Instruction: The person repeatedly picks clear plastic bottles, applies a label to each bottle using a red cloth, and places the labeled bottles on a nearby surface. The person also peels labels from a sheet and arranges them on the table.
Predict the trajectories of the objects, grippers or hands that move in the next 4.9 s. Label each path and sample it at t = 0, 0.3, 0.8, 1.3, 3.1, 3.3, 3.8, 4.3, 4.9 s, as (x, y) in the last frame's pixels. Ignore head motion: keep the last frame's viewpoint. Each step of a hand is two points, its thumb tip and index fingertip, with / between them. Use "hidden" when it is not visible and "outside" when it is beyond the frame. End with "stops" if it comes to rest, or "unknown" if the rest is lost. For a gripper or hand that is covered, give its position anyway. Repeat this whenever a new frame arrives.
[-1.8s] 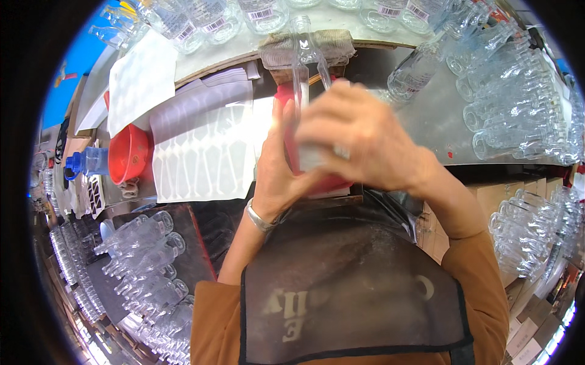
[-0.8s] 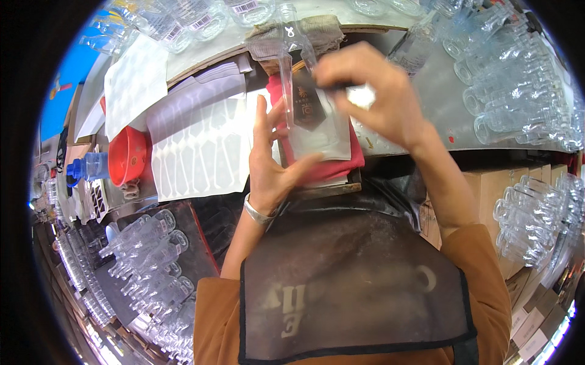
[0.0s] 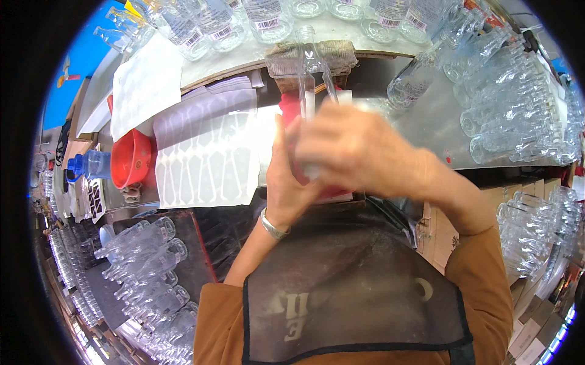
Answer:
clear bottle with dark tie label: (315, 89) (325, 112) (323, 99) (298, 121) stops
black scraper card: (342, 99) (338, 95) (376, 177) (386, 179) (241, 118) (235, 120) (229, 118) (215, 116) (214, 105)
white cover sheet: (146, 84) (146, 84) (146, 84) (146, 84) (147, 78) (147, 78) (141, 79) (147, 71) (146, 74)
left hand: (336, 174)/(275, 113) (335, 170)/(282, 113) (331, 159)/(284, 102) (193, 97)/(172, 87) (173, 83)/(176, 87) (164, 83)/(171, 87) (119, 95)/(125, 95) (168, 68)/(166, 74) (157, 98)/(155, 100)
right hand: (313, 155)/(304, 150) (344, 103)/(335, 87) (357, 122)/(337, 132) (369, 135)/(369, 117) (208, 105)/(188, 82) (201, 107)/(188, 87) (192, 105)/(186, 84) (179, 93)/(176, 79) (182, 89)/(182, 81)

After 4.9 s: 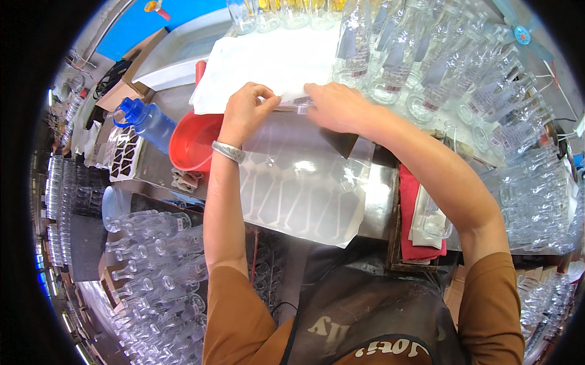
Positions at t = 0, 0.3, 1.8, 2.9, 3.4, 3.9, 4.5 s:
black scraper card: (340, 142) (342, 158) (359, 184) (369, 184) (329, 151) (306, 91) (298, 82)
white cover sheet: (265, 66) (268, 65) (269, 59) (272, 52) (269, 46) (268, 39) (249, 30)
left hand: (279, 100)/(271, 101) (274, 100)/(271, 103) (270, 62)/(265, 67) (259, 37)/(254, 41) (236, 35)/(233, 41) (236, 25)/(235, 30) (202, 27)/(205, 30)
right hand: (316, 109)/(313, 100) (309, 122)/(297, 106) (322, 148)/(317, 136) (334, 153)/(333, 140) (301, 111)/(305, 109) (299, 62)/(306, 60) (294, 53)/(298, 54)

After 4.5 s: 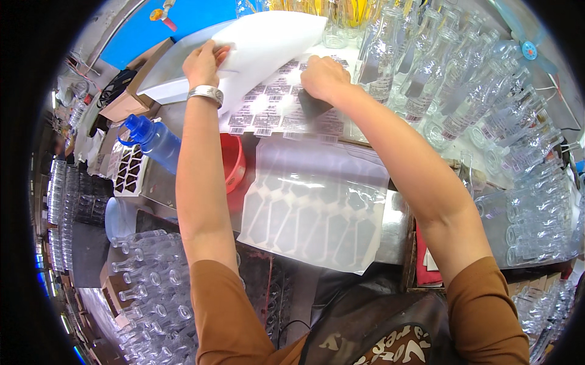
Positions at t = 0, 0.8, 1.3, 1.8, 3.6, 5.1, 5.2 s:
clear bottle with dark tie label: (466, 175) (466, 175) (466, 175) (466, 175) (445, 211) (440, 206) (437, 207)
black scraper card: (314, 105) (360, 183) (378, 196) (390, 193) hidden hidden hidden
white cover sheet: (261, 47) (242, 70) (220, 74) (173, 32) hidden hidden hidden
clear barcode label: hidden hidden hidden hidden hidden (321, 140) (350, 173)
left hand: (211, 42)/(215, 45) (256, 73)/(248, 73) (202, 79)/(210, 78) (169, 49)/(183, 48) (435, 261)/(442, 224) (322, 154)/(323, 143) (351, 178)/(352, 169)
right hand: (309, 75)/(312, 75) (324, 141)/(330, 140) (343, 159)/(343, 155) (349, 138)/(344, 115) unknown

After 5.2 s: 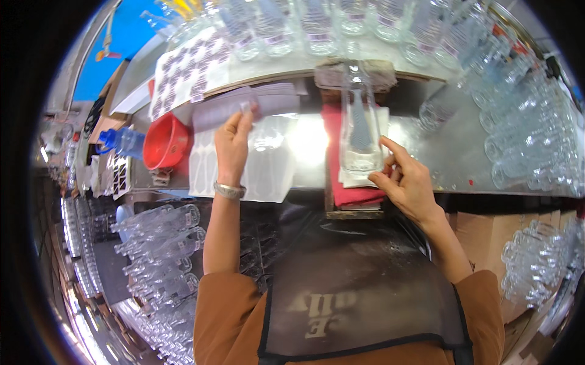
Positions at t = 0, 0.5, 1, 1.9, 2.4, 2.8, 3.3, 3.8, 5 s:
black scraper card: hidden hidden (396, 177) (395, 181) (416, 150) (392, 131) (366, 102) hidden (353, 60)
clear barcode label: (249, 109) (368, 123) (362, 125) (360, 127) (364, 125) (364, 121) (364, 130) (372, 126) (357, 126)
left hand: (247, 113)/(252, 106) (371, 173)/(372, 131) (356, 139)/(356, 104) (356, 140)/(354, 104) (360, 143)/(358, 106) (360, 143)/(356, 104) (364, 175)/(334, 112) (372, 170)/(315, 114) (356, 173)/(325, 121)
right hand: (373, 175)/(382, 139) (372, 176)/(381, 139) (376, 130)/(374, 122) (369, 138)/(375, 123) (423, 116)/(406, 122) (397, 125)/(395, 102) (375, 94)/(365, 73) (354, 102)/(351, 94) (362, 83)/(357, 70)

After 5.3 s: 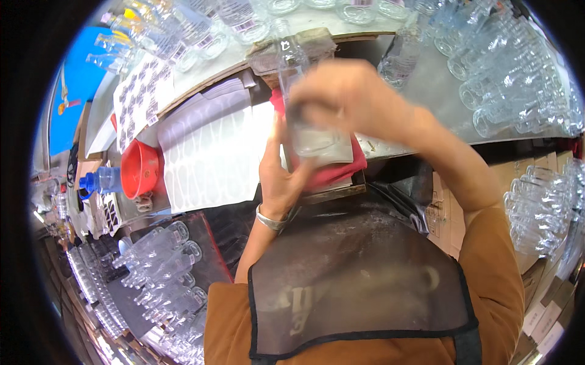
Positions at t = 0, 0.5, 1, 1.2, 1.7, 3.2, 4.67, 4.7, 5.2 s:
clear bottle with dark tie label: (302, 87) (299, 99) (350, 115) (435, 94) (440, 43) hidden hidden hidden hidden
black scraper card: (306, 111) (338, 45) (394, 145) (463, 142) (446, 54) (357, 179) (374, 171) (374, 170) (376, 163)
translucent cover sheet with tie outlines: (208, 157) (208, 157) (208, 157) (208, 157) (208, 157) (208, 157) (207, 156) (207, 155) (197, 141)
left hand: (314, 155)/(277, 112) (301, 144)/(271, 102) (344, 139)/(321, 85) (346, 146)/(322, 87) (331, 139)/(326, 104) (296, 119)/(276, 91) (220, 171)/(223, 168) (215, 170)/(218, 167) (180, 132)/(175, 132)
right hand: (314, 120)/(303, 108) (342, 48)/(331, 32) (349, 81)/(352, 54) (441, 67)/(443, 56) (432, 13)/(444, 9) (331, 132)/(327, 111) (355, 126)/(349, 111) (356, 126)/(349, 111) (368, 107)/(358, 93)

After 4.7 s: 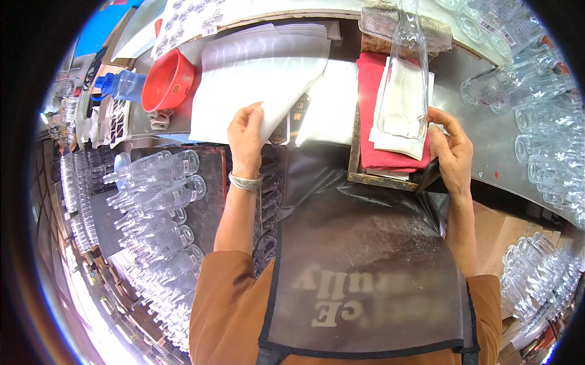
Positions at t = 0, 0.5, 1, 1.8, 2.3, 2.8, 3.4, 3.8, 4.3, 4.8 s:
black scraper card: (430, 175) (444, 172) (388, 159) (331, 130) (313, 122) (312, 125) (307, 111) (366, 114) (398, 176) (394, 176)
translucent cover sheet with tie outlines: (256, 89) (252, 69) (236, 89) (230, 108) (234, 106) (237, 105) (232, 95) (250, 66) (257, 105) (247, 96)
left hand: (259, 109)/(263, 107) (241, 52)/(235, 49) (313, 82)/(304, 78) (256, 137)/(253, 131) (247, 143)/(241, 127) (257, 151)/(247, 131) (228, 122)/(219, 114) (217, 58)/(212, 59) (240, 139)/(235, 135) (238, 131)/(233, 131)
right hand: (431, 127)/(428, 109) (459, 118)/(455, 100) (376, 106)/(363, 88) (276, 129)/(277, 121) (282, 107)/(290, 104) (284, 114)/(288, 106) (274, 91)/(281, 85) (314, 47)/(317, 26) (372, 118)/(367, 97) (365, 122)/(360, 104)

